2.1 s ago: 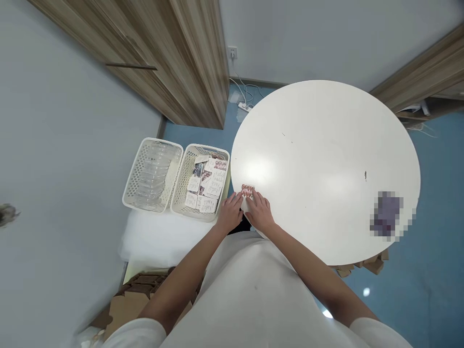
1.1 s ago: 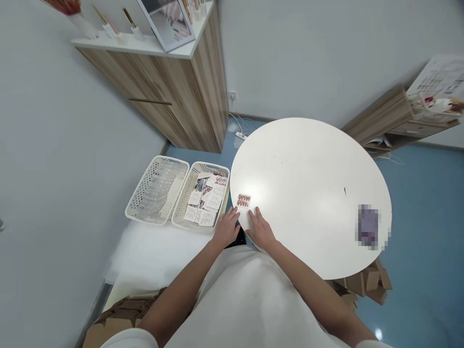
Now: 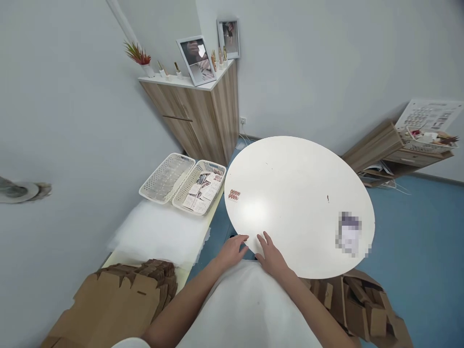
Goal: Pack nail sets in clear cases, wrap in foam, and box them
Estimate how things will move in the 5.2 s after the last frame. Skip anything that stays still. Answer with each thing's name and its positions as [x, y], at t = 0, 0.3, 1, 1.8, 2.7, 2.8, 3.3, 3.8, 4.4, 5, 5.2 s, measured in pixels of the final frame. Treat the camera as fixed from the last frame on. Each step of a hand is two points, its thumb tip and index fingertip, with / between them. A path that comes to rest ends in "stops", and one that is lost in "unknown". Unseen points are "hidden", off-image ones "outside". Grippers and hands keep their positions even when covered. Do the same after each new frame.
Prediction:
clear hinged plastic case: hidden hidden hidden hidden [151, 194] [152, 195] [155, 195] [179, 235] [244, 252] [283, 234] [288, 234]
left hand: [247, 247]/[250, 239] [257, 258]/[258, 250] [199, 282]/[200, 268] [161, 259]/[164, 250] [148, 199]/[147, 190] [148, 199]/[147, 190] [151, 200]/[152, 193] [172, 236]/[176, 233] [243, 260]/[242, 239] [283, 229]/[282, 229] [286, 224]/[285, 225]
right hand: [259, 255]/[258, 236] [270, 259]/[267, 240] [225, 261]/[217, 247] [174, 229]/[169, 223] [153, 197]/[156, 194] [153, 197]/[157, 195] [155, 198]/[160, 191] [185, 240]/[189, 224] [250, 254]/[252, 243] [293, 237]/[293, 233] [294, 239]/[294, 231]

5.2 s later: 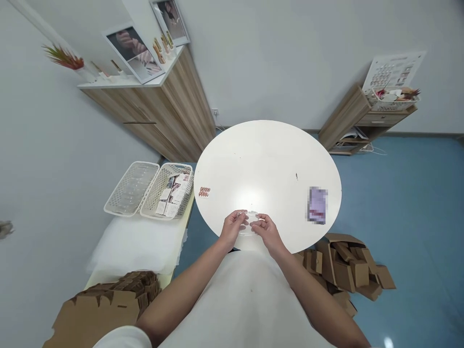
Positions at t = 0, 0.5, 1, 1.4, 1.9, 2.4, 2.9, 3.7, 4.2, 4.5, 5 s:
clear hinged plastic case: [249, 222] [259, 220] [257, 211] [260, 216] [263, 216] [270, 218] [269, 217] [269, 213] [258, 214] stops
left hand: [245, 213]/[248, 213] [253, 212]/[253, 208] [254, 215]/[256, 210] [253, 213]/[255, 209] [261, 231]/[257, 205] [265, 233]/[261, 207] [265, 231]/[262, 205] [263, 236]/[258, 211] [257, 230]/[248, 211] [254, 232]/[249, 217] [254, 234]/[249, 217]
right hand: [253, 226]/[256, 217] [267, 215]/[268, 213] [262, 216]/[261, 210] [269, 220]/[271, 216] [273, 224]/[274, 213] [275, 233]/[276, 213] [273, 231]/[276, 215] [275, 213]/[271, 209] [258, 226]/[266, 213] [257, 229]/[265, 218] [258, 234]/[269, 219]

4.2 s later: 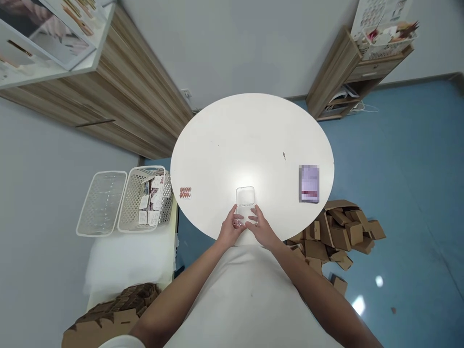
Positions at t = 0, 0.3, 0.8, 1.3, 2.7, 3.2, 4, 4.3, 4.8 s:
white card of red press-on nails: [185, 192] [185, 192] [185, 192] [185, 192] [186, 191] [193, 193] [210, 212] [239, 215] [250, 209]
clear hinged plastic case: [246, 207] [247, 206] [249, 205] [250, 198] stops
left hand: [247, 224]/[236, 204] [246, 225]/[239, 209] [247, 226]/[239, 209] [247, 222]/[241, 208] [185, 203]/[182, 187] [187, 201]/[186, 188] [207, 219]/[208, 202] [234, 223]/[236, 205] [246, 218]/[246, 201]
right hand: [247, 221]/[256, 202] [248, 222]/[256, 206] [250, 226]/[260, 207] [253, 221]/[258, 206] [201, 210]/[207, 193] [193, 200]/[195, 185] [215, 220]/[217, 198] [243, 225]/[245, 204] [257, 217]/[255, 200]

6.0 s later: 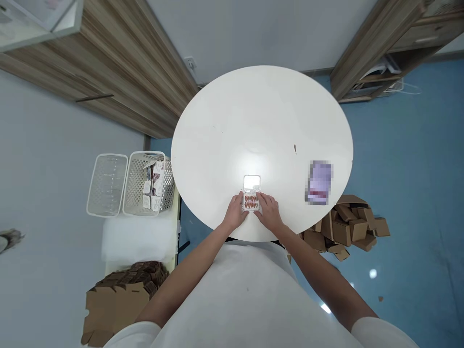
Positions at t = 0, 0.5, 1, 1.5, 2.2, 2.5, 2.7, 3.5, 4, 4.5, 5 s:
white card of red press-on nails: [252, 202] [237, 222] [220, 240] [220, 257] [213, 244] [213, 243] [216, 241] [220, 242] [242, 235] [260, 223] [235, 211]
clear hinged plastic case: [252, 193] [236, 214] [220, 235] [222, 250] [211, 248] [211, 246] [213, 245] [218, 244] [241, 237] [260, 224] [234, 211]
left hand: [247, 212]/[242, 192] [231, 217]/[230, 208] [207, 244]/[217, 221] [203, 260]/[217, 235] [195, 249]/[207, 227] [195, 247]/[207, 226] [198, 248]/[210, 228] [210, 253]/[219, 245] [233, 247]/[236, 240] [245, 237]/[242, 218] [225, 219]/[222, 205]
right hand: [256, 211]/[256, 194] [242, 235]/[245, 215] [224, 260]/[235, 237] [234, 251]/[236, 228] [234, 258]/[230, 233] [222, 259]/[225, 239] [222, 256]/[228, 236] [227, 257]/[235, 241] [248, 248]/[257, 232] [269, 234]/[275, 218] [242, 220]/[247, 209]

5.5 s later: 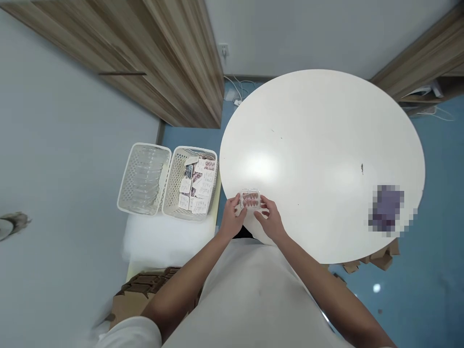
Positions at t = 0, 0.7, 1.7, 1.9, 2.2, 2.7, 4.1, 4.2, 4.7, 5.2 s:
white card of red press-on nails: [250, 199] [237, 183] stops
clear hinged plastic case: [250, 199] [237, 183] stops
left hand: [247, 208]/[240, 193] [235, 193]/[229, 179] [262, 247]/[257, 229] [268, 267]/[261, 244] [261, 289]/[254, 261] [204, 314]/[201, 287] [185, 248]/[184, 241] [185, 249]/[185, 241] [185, 251]/[184, 241] [176, 256]/[172, 247]
right hand: [257, 212]/[262, 196] [238, 196]/[247, 181] [271, 247]/[267, 232] [283, 266]/[278, 248] [271, 283]/[265, 262] [219, 299]/[217, 276] [181, 237]/[177, 224] [181, 234]/[178, 222] [179, 236]/[171, 231] [169, 248]/[165, 248]

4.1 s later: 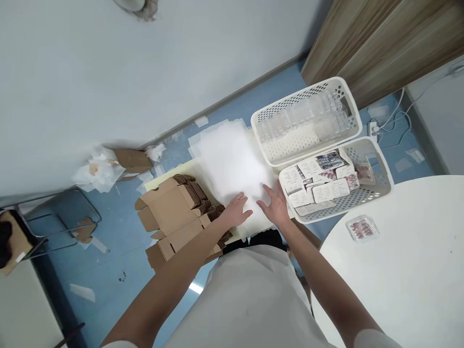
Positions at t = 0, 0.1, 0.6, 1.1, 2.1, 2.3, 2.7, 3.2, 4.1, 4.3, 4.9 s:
white foam sheet: [238, 178] [238, 178] [235, 178] [248, 190] [331, 337] outside outside [377, 329] [386, 322] stops
left hand: [252, 212]/[250, 200] [251, 213]/[249, 200] [251, 214]/[249, 201] [245, 212]/[245, 198] [308, 305]/[317, 289] [327, 313]/[344, 307] [382, 340]/[385, 339] [364, 308]/[361, 299] [347, 312]/[365, 304] [349, 307]/[367, 297] [337, 263]/[350, 243]
right hand: [259, 201]/[264, 186] [259, 198]/[264, 184] [259, 199]/[256, 186] [256, 206]/[249, 199] outside outside outside outside/[378, 340] [351, 329]/[367, 319] [357, 330]/[373, 319] [350, 305]/[371, 297]

